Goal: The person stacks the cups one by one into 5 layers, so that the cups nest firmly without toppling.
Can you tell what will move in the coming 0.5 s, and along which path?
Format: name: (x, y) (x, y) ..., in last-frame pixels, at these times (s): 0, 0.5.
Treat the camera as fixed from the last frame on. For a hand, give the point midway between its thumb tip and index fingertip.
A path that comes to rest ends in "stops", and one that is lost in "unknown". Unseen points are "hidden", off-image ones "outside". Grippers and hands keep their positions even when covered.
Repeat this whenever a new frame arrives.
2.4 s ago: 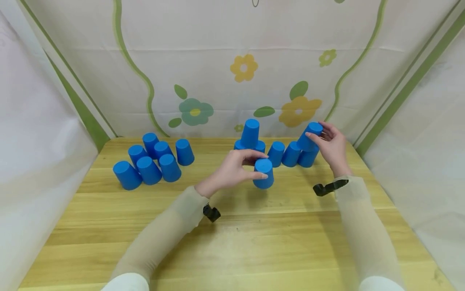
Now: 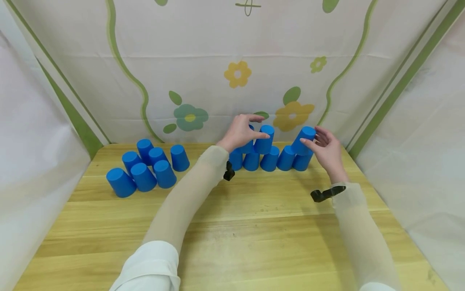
left hand: (268, 126) (244, 117)
right hand: (312, 131) (318, 122)

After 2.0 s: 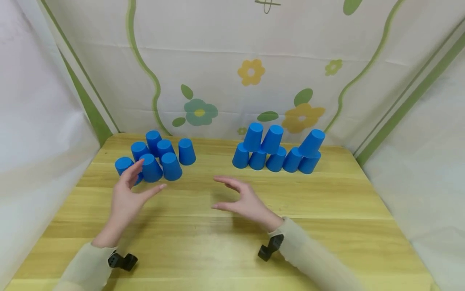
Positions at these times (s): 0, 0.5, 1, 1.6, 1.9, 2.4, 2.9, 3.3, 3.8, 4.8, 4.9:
blue plastic cup: (171, 166) (171, 166) (174, 165) (177, 166) (178, 169) (186, 175) (199, 177) (211, 178) (232, 178) (275, 181) (277, 180)
left hand: (150, 172) (143, 161) (147, 160) (152, 164) stops
right hand: (212, 192) (181, 178) (171, 164) (172, 161) (173, 162) (180, 169) (194, 172) (208, 173) (233, 171) (281, 174) (284, 174)

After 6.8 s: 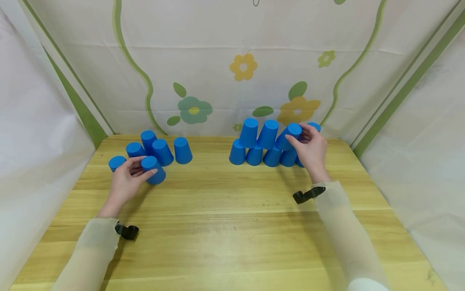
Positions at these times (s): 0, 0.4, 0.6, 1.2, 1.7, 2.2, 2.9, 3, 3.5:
blue plastic cup: (153, 170) (153, 170) (153, 170) (153, 170) (153, 170) (154, 170) (188, 142) (196, 136) hidden
left hand: (147, 164) (147, 164) (147, 164) (147, 165) (147, 164) (149, 163) (185, 136) (194, 129) unknown
right hand: (294, 129) (293, 129) (293, 129) (294, 131) (295, 133) (294, 144) (288, 154) (286, 156) unknown

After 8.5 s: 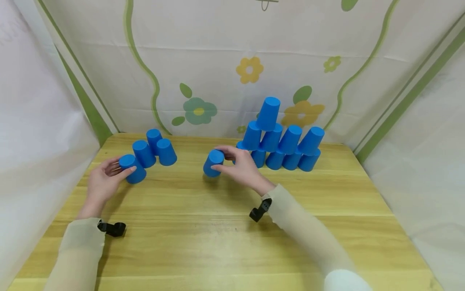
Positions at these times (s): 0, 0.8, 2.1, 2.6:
blue plastic cup: (214, 163) (273, 156) (304, 115) hidden
right hand: (213, 158) (279, 148) (314, 104) unknown

